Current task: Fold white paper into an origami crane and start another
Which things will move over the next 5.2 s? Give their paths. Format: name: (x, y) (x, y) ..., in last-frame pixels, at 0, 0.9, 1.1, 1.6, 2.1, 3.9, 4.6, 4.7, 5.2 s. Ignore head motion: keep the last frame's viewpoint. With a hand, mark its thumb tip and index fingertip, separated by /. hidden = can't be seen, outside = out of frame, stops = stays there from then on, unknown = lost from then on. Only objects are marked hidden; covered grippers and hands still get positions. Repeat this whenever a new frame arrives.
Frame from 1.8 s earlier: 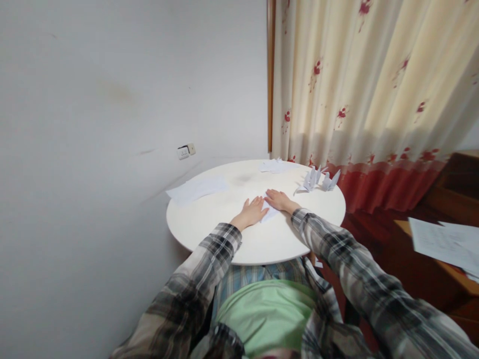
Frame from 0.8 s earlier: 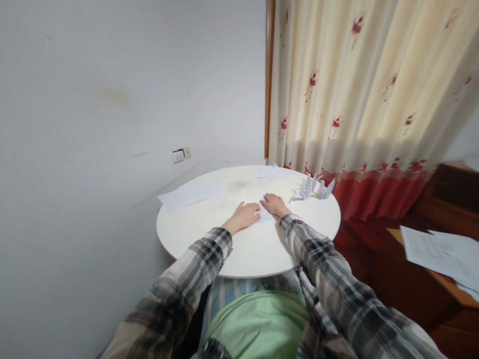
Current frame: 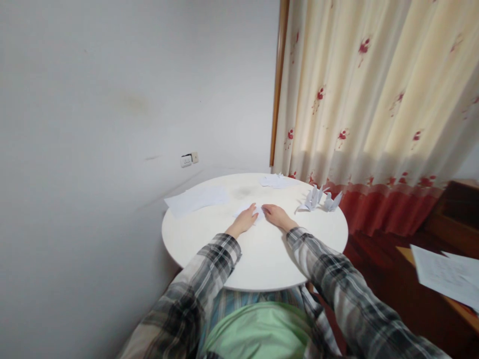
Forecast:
left hand: (257, 214)/(255, 205) (250, 214)/(252, 212) (252, 215)/(254, 214) (254, 216)/(254, 215) (254, 215)/(254, 214) (244, 200)/(239, 194) (266, 228)/(262, 211) (265, 228)/(262, 210) (253, 212)/(258, 206)
right hand: (266, 211)/(261, 208) (268, 213)/(262, 212) (262, 215)/(260, 211) (260, 216)/(261, 215) (259, 216)/(260, 214) (267, 207)/(266, 203) (270, 207)/(270, 201) (272, 204)/(271, 200) (270, 202)/(267, 202)

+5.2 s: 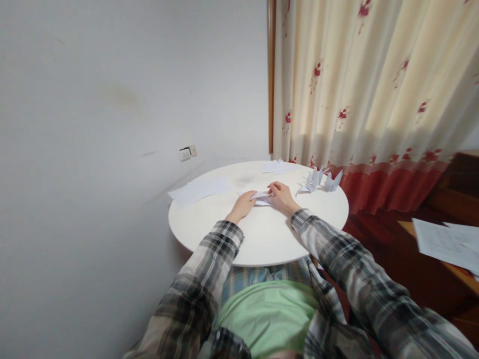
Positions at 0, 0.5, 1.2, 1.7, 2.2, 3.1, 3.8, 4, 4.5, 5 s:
left hand: (254, 199)/(259, 193) (250, 195)/(253, 197) (260, 201)/(264, 200) (263, 205)/(267, 202) (265, 204)/(264, 203) (265, 201)/(261, 201) (257, 202)/(259, 193) (258, 202)/(258, 192) (261, 204)/(263, 198) (262, 204)/(263, 199)
right hand: (271, 188)/(268, 188) (266, 199)/(264, 189) (269, 195)/(269, 196) stops

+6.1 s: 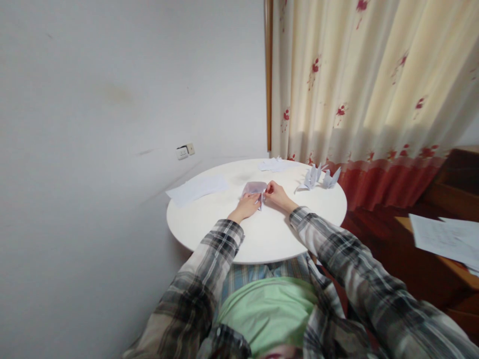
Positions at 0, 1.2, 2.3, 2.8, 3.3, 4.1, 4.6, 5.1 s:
left hand: (260, 201)/(262, 196) (258, 200)/(257, 190) (263, 203)/(260, 191) (259, 202)/(259, 194) (262, 204)/(264, 199) (265, 201)/(262, 206) stops

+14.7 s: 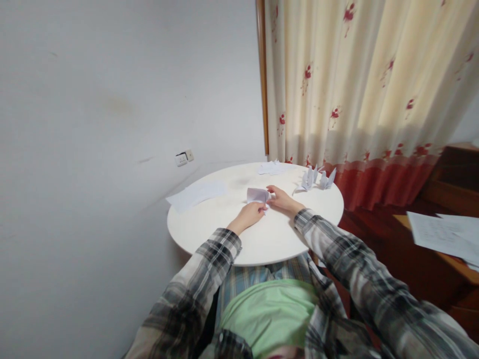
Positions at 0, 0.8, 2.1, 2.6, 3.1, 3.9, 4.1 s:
left hand: (262, 211)/(268, 210) (267, 203)/(259, 204) (267, 205)/(262, 207) (264, 206)/(262, 204) stops
right hand: (268, 202)/(265, 189) (263, 210)/(259, 193) (259, 214)/(258, 194) stops

